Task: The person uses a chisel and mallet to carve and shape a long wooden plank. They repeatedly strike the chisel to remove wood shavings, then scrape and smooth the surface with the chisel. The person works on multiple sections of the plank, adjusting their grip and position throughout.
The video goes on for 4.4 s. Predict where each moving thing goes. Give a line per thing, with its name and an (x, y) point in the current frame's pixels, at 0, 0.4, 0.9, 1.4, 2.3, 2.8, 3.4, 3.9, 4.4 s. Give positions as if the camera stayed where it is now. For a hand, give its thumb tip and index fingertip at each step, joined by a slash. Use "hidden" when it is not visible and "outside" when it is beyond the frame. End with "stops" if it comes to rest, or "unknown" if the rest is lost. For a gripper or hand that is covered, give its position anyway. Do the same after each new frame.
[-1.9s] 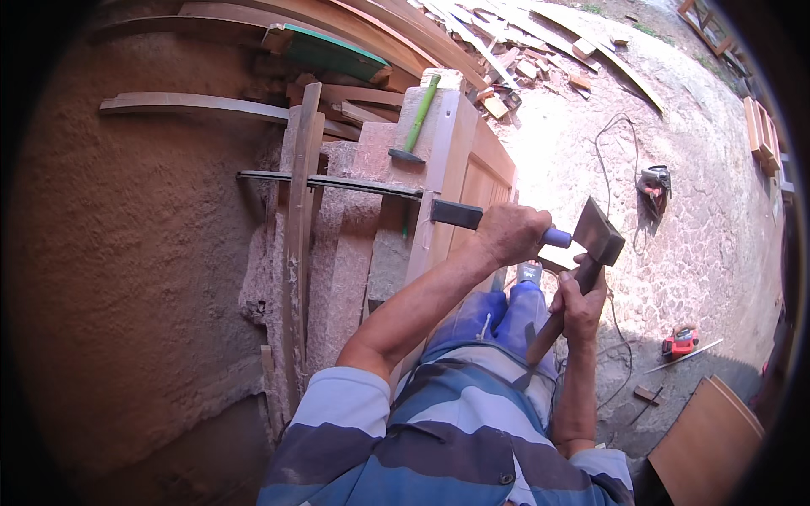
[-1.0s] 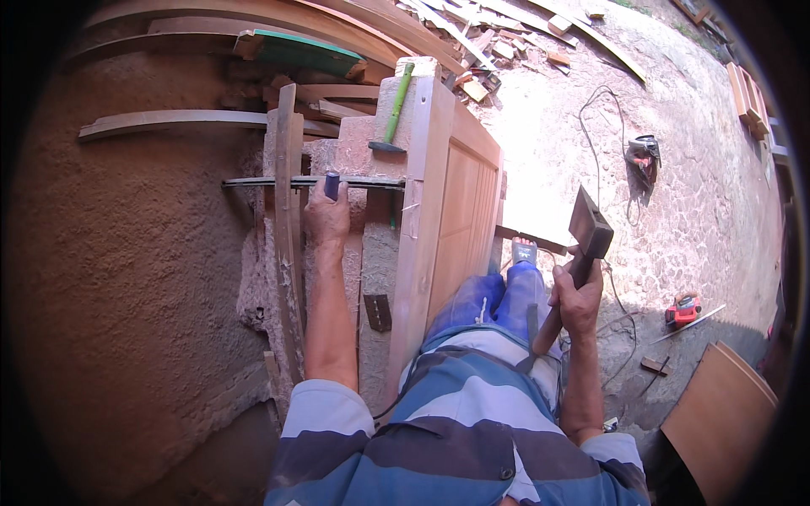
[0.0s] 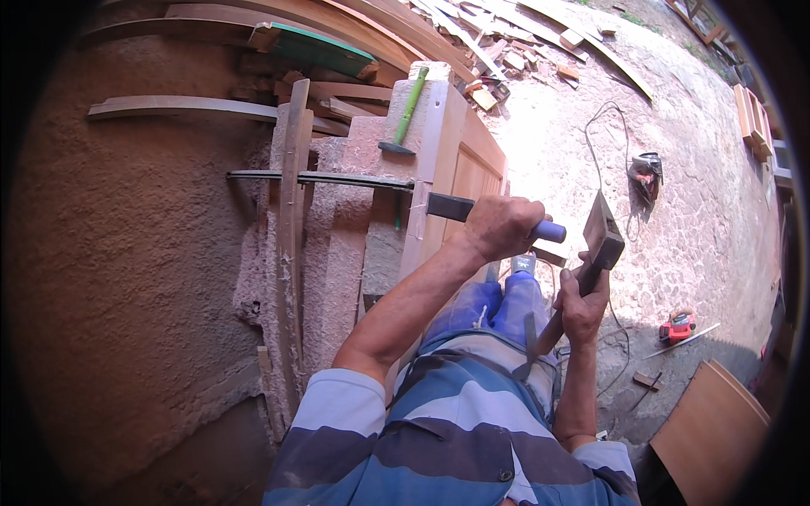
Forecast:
wide chisel with blue handle: (491, 218) (493, 214) (491, 213) (488, 213) (487, 231) (486, 234) (487, 242) (482, 242) (478, 242)
hatchet with wooden handle: (587, 272) (569, 268) (584, 265) (564, 267) (574, 281) (556, 285) (583, 285) (554, 289) (562, 289)
left hand: (545, 229)/(532, 225) (539, 227)/(530, 221) (538, 232)/(529, 218) (537, 235)/(526, 218) (536, 239)/(527, 237) (538, 239)/(521, 237) (540, 247)/(522, 247) (532, 250)/(523, 248) (516, 248)/(511, 245)
right hand: (561, 273)/(572, 256) (551, 271)/(561, 255) (566, 262)/(575, 251) (545, 268)/(556, 254) (555, 277)/(566, 262) (539, 285)/(549, 269) (562, 284)/(575, 269) (537, 290)/(547, 275) (545, 292)/(554, 278)

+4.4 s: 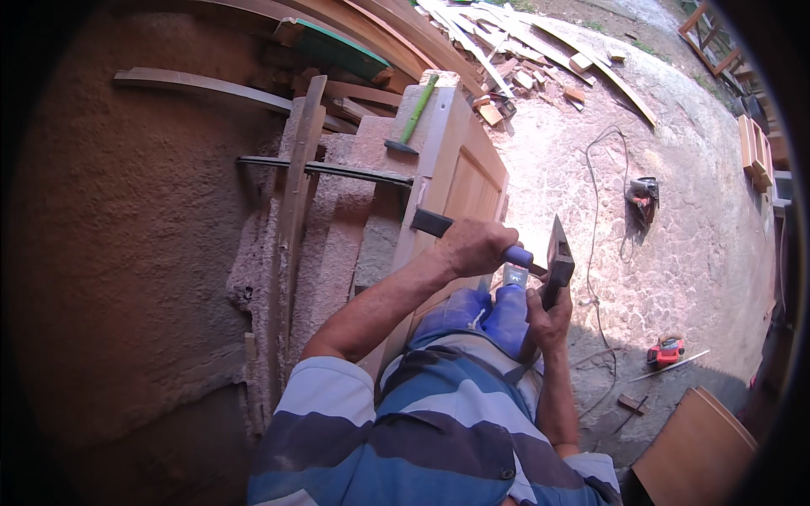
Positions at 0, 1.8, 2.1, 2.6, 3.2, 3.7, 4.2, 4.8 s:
wide chisel with blue handle: (470, 238) (411, 188) (343, 167) (408, 207) (362, 253) (282, 290) (378, 123) (427, 115)
hatchet with wooden handle: (549, 292) (540, 263) (548, 259) (529, 251) (449, 219) (371, 251) (521, 247) (542, 243)
left hand: (506, 246)/(501, 243) (417, 181)/(410, 178) (361, 155)/(355, 160) (427, 200)/(422, 192) (379, 232)/(373, 232) (276, 267)/(279, 264) (389, 73)/(390, 96) (437, 79)/(446, 93)
right hand: (532, 294)/(542, 281) (517, 268)/(528, 258) (527, 259)/(538, 250) (508, 258)/(519, 243) (427, 237)/(435, 201) (356, 270)/(361, 228) (497, 250)/(512, 218) (523, 243)/(533, 225)

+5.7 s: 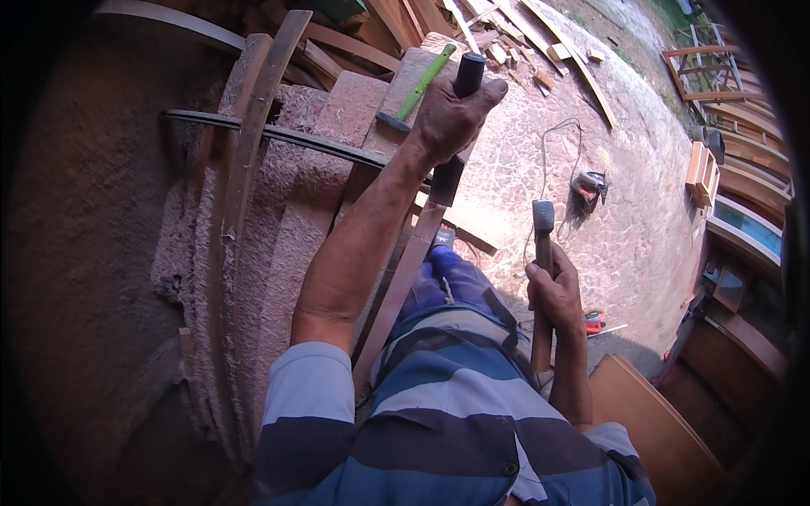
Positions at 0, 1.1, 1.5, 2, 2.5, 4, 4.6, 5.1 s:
wide chisel with blue handle: (456, 133) (466, 143) (469, 135) (471, 136) (472, 139) (470, 149) stops
hatchet with wooden handle: (543, 266) (563, 94) (590, 55) (574, 76) (579, 68) (570, 84) (564, 91) (576, 84)
left hand: (506, 87)/(483, 111) (514, 95)/(498, 115) (513, 93)/(498, 109) (514, 92)/(501, 103) (514, 94)/(502, 106) (512, 104)/(499, 120) (511, 109)/(496, 121) (511, 114)/(498, 126)
right hand: (529, 266)/(532, 249) (554, 106)/(551, 86) (559, 69)/(559, 45) (554, 94)/(546, 70) (555, 79)/(549, 61) (554, 102)/(552, 86) stops

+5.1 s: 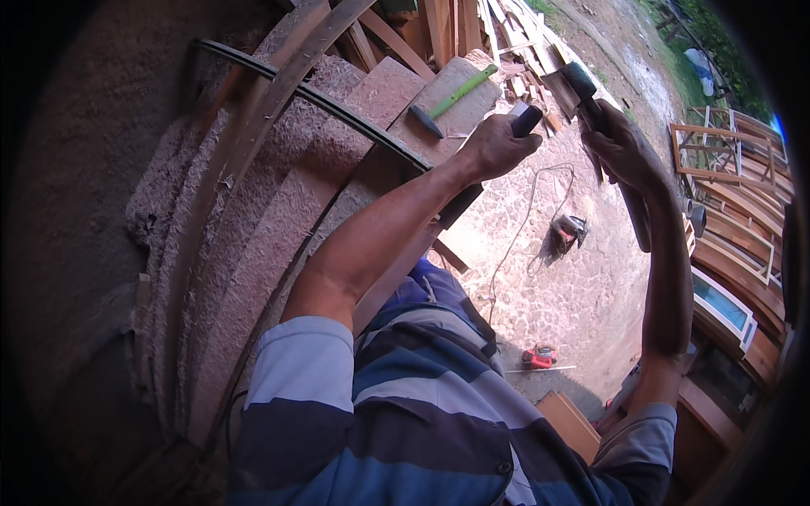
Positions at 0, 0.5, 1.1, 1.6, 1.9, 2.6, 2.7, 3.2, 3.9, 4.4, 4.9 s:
wide chisel with blue handle: (489, 166) (486, 166) (484, 169) (482, 170) (482, 172) (331, 181) (303, 185) (223, 322) (358, 301) (461, 281) (478, 306)
hatchet with wooden handle: (602, 132) (594, 141) (594, 139) (587, 146) (589, 144) (507, 175) (462, 185) (340, 199) stops
wooden panel door: (411, 258) (411, 258) (411, 258) (411, 258) (411, 258) (411, 258) (411, 258) (411, 258) (411, 258) (415, 236) (447, 272)
left hand: (538, 141)/(522, 148) (536, 143)/(520, 149) (536, 144)/(519, 150) (533, 146)/(516, 152) (531, 149)/(515, 154) (372, 148)/(356, 166) (343, 157)/(331, 177) (233, 296)/(229, 285) (396, 334)/(384, 312) (373, 299)/(360, 267) (417, 324)/(411, 294)
right hand: (582, 143)/(582, 122) (581, 156)/(585, 140) (577, 156)/(581, 138) (575, 159)/(577, 139) (571, 156)/(576, 137) (492, 185)/(501, 166) (453, 197)/(462, 180) (326, 209)/(325, 200) (366, 285)/(344, 291) (464, 273)/(465, 247) (481, 305)/(487, 278)

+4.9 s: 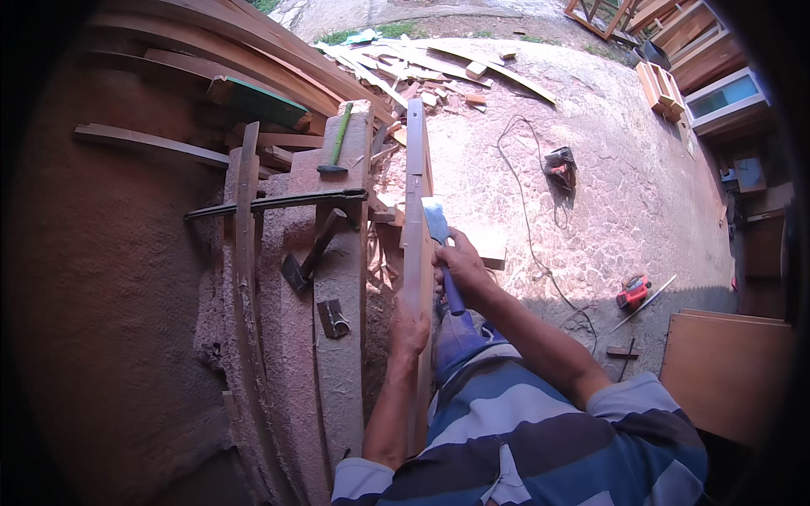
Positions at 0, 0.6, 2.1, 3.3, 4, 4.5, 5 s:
wide chisel with blue handle: (444, 256) (487, 264) (495, 259) (497, 254) (497, 256) (496, 255) (503, 233)
wooden panel door: (416, 253) (460, 261) (484, 263) (489, 260) (488, 260) (487, 259) (483, 252)
left hand: (425, 311)/(404, 289) (479, 314)/(460, 293) (511, 280)/(498, 260) (515, 278)/(506, 259) (515, 272)/(503, 252) (512, 261)/(499, 242) (508, 249)/(495, 234)
right hand: (437, 250)/(439, 231) (488, 253)/(496, 230) (494, 251)/(502, 227) (497, 249)/(503, 225) (497, 247)/(502, 222) (493, 235)/(502, 212) (506, 216)/(500, 203)

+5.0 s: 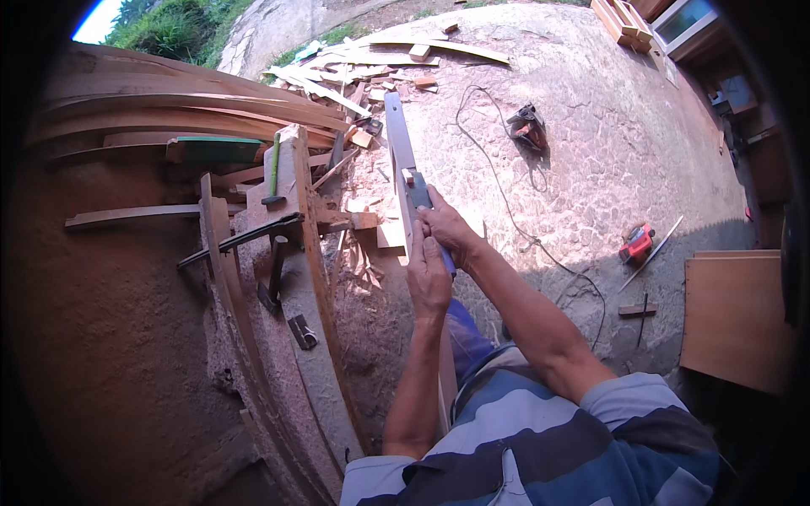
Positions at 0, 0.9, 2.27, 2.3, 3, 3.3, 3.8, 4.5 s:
wide chisel with blue handle: (430, 223) (426, 247) (429, 252) (429, 250) (424, 234) (425, 237) (424, 227) (422, 218)
left hand: (423, 242)/(416, 227) (435, 277)/(421, 260) (427, 262)/(419, 247) (426, 263)/(418, 247) (423, 260)/(411, 240) (420, 252)/(411, 234) (422, 251)/(413, 234) (422, 243)/(418, 228)
right hand: (423, 206)/(426, 190) (422, 242)/(431, 220) (419, 232)/(428, 208) (419, 233)/(429, 207) (414, 228)/(425, 199) (416, 227)/(426, 203) (413, 218)/(424, 193) (413, 209)/(420, 185)

